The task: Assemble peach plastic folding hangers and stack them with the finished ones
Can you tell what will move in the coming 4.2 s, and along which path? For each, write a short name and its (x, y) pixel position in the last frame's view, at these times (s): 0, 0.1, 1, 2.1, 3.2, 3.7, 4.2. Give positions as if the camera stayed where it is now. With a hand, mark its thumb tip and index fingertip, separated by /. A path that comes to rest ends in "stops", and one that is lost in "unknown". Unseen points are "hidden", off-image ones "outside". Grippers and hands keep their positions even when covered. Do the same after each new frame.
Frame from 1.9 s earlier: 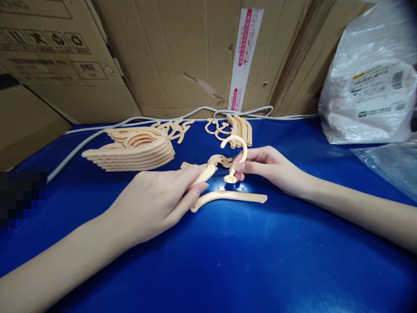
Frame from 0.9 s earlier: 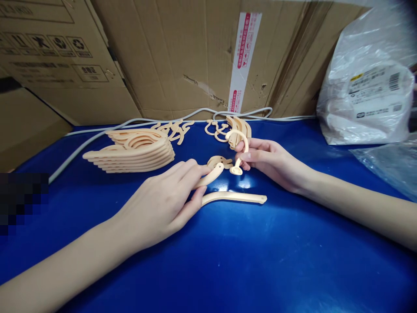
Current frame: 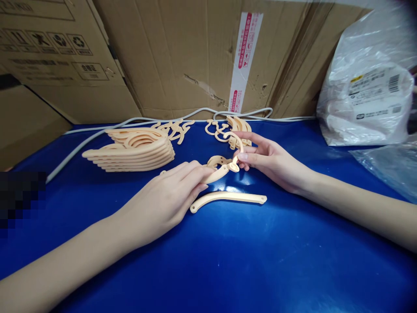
curved peach hanger arm: (202, 182) (202, 181) (206, 185) (209, 185) (212, 185) stops
right hand: (236, 158)/(228, 135) (236, 158)/(228, 135) (236, 163)/(228, 137) (234, 166)/(231, 143) (234, 165)/(226, 140) stops

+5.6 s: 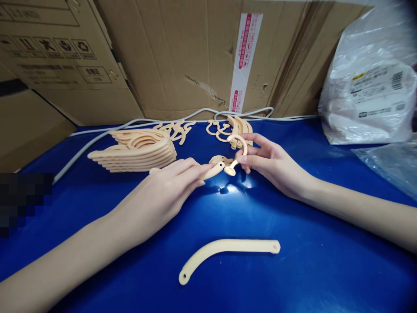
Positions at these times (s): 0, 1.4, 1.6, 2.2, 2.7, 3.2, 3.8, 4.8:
peach plastic hanger hook: (244, 148) (240, 150) (241, 149) (242, 150) (242, 152) (241, 154) (213, 149) (206, 147)
curved peach hanger arm: (204, 176) (211, 183) (210, 183) (213, 186) (213, 188) (209, 190) (187, 202) (178, 202)
curved peach hanger arm: (227, 245) (227, 245) (227, 245) (227, 245) (227, 245) (227, 245) (227, 248) (228, 184)
left hand: (202, 182)/(215, 171) (197, 189)/(221, 175) (201, 189)/(219, 173) (198, 188)/(217, 182) (196, 188)/(214, 188) (206, 194)/(216, 183) (217, 181)/(208, 184) (209, 176)/(201, 181)
right hand: (237, 160)/(235, 140) (233, 164)/(229, 141) (233, 163)/(230, 140) (236, 161)/(225, 142) (235, 162)/(225, 142) (232, 172)/(225, 146) (226, 286)/(231, 239) (235, 181)/(233, 187)

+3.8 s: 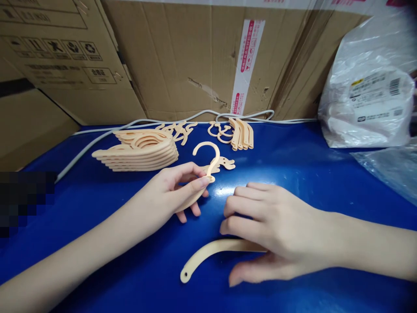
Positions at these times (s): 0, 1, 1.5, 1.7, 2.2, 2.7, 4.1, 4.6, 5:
peach plastic hanger hook: (216, 151) (209, 149) (208, 150) (206, 149) (208, 147) (208, 147) (210, 159) (210, 158) (209, 156)
curved peach hanger arm: (190, 201) (181, 201) (180, 201) (179, 199) (180, 200) (179, 203) (181, 214) (181, 214) (181, 210)
curved peach hanger arm: (227, 245) (229, 185) (233, 182) (234, 187) (236, 187) (234, 186) (227, 194) stops
left hand: (219, 182)/(210, 184) (211, 177)/(203, 181) (211, 176)/(207, 174) (208, 174)/(204, 174) (208, 177)/(204, 175) (209, 175)/(206, 175) (216, 186)/(209, 189) (216, 185)/(205, 192) (217, 182)/(206, 187)
right hand: (226, 280)/(231, 237) (235, 182)/(234, 188) (233, 184)/(230, 183) (232, 192)/(239, 196) (235, 194)/(250, 201) (229, 193)/(231, 192) (229, 200)/(220, 186) (229, 203)/(221, 189) (226, 199)/(218, 189)

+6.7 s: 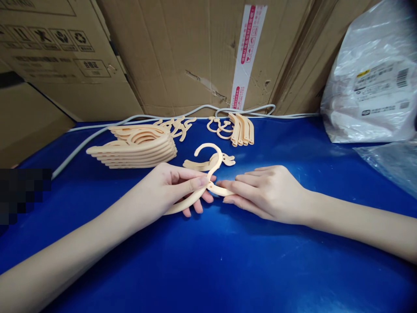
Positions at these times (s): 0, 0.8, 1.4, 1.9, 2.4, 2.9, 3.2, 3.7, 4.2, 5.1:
peach plastic hanger hook: (218, 153) (221, 155) (220, 156) (219, 157) (221, 160) (221, 160) (221, 159) (211, 160) (223, 153) (234, 159)
curved peach hanger arm: (184, 205) (185, 205) (184, 204) (184, 204) (185, 206) (185, 205) (185, 206) (208, 207) (229, 193) (240, 183)
curved peach hanger arm: (230, 193) (236, 192) (239, 175) (239, 168) (234, 158) (230, 158) (227, 158) (218, 159) (228, 142) (238, 149)
left hand: (216, 183)/(217, 199) (218, 185)/(220, 199) (221, 185)/(217, 200) (219, 186)/(217, 197) (218, 187)/(216, 201) (216, 186)/(217, 200) (216, 185)/(217, 200) (219, 196)/(218, 207) (215, 203)/(228, 188) (220, 201)/(216, 164)
right hand: (227, 199)/(223, 190) (228, 199)/(227, 193) (231, 188)/(230, 180) (234, 196)/(222, 188) (231, 193)/(221, 184) (231, 191)/(220, 181) (230, 190)/(217, 178) (229, 190)/(222, 183) (240, 157)/(241, 146) (244, 154)/(238, 144)

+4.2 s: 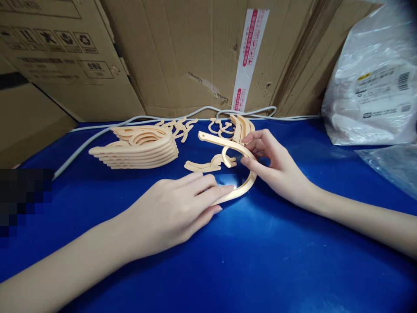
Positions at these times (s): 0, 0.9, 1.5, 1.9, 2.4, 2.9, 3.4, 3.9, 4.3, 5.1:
peach plastic hanger hook: (225, 155) (236, 161) (235, 167) (234, 167) (234, 167) (232, 166) (237, 164) (241, 155) (239, 157) (237, 160)
curved peach hanger arm: (231, 195) (242, 185) (240, 183) (239, 184) (238, 184) (222, 195) (222, 198) (229, 180) (228, 184) (229, 186)
curved peach hanger arm: (230, 143) (240, 150) (238, 158) (237, 158) (237, 159) (236, 158) (243, 152) (248, 148) (245, 148) (243, 152)
notched peach hanger end piece: (214, 162) (215, 161) (196, 168) (197, 170) (197, 170) (197, 169) (197, 168) (190, 156) (184, 191) (195, 176)
left hand: (218, 205)/(231, 190) (223, 203)/(219, 165) (194, 179)/(199, 172) (192, 179)/(201, 173) (191, 177)/(196, 173) (187, 176)/(192, 177) (184, 175)/(195, 172) (185, 161)/(186, 160) (205, 184)/(189, 174) (197, 182)/(194, 188)
right hand: (242, 159)/(244, 148) (246, 155)/(240, 145) (243, 159)/(239, 159) (245, 160)/(238, 158) (243, 160)/(236, 159) (223, 199)/(229, 192) (226, 205)/(229, 196) (231, 186)/(228, 184) (227, 190)/(224, 184) (229, 193)/(221, 185)

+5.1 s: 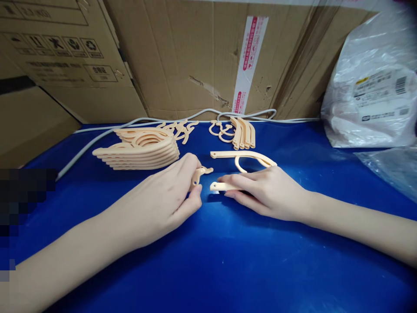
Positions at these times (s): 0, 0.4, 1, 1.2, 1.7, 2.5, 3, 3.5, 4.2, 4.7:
peach plastic hanger hook: (237, 162) (237, 161) (238, 160) (240, 158) (240, 158) (239, 162) (235, 165) (232, 170) (234, 166) (233, 165)
curved peach hanger arm: (229, 187) (230, 188) (230, 190) (231, 189) (231, 190) (231, 192) (231, 193) (233, 194) (231, 194) (230, 199)
curved peach hanger arm: (243, 154) (243, 151) (242, 150) (244, 149) (245, 148) (244, 151) (240, 156) (238, 163) (241, 156) (239, 155)
notched peach hanger end piece: (196, 177) (202, 175) (195, 184) (199, 190) (201, 192) (203, 195) (207, 194) (207, 196) (201, 202) (200, 205)
left hand: (198, 183)/(195, 188) (204, 178)/(197, 188) (216, 205)/(190, 197) (217, 198)/(196, 200) (216, 191)/(202, 196) (212, 192)/(198, 198) (210, 194)/(195, 197) (210, 197)/(194, 203) (208, 196)/(195, 208) (209, 201)/(195, 211)
right hand: (229, 193)/(221, 186) (230, 194)/(225, 188) (229, 196)/(219, 185) (231, 196)/(220, 184) (232, 196)/(220, 184) (232, 199)/(221, 186) (231, 200)/(221, 191) (231, 200)/(219, 196) (231, 200)/(217, 191) (230, 204)/(217, 193)

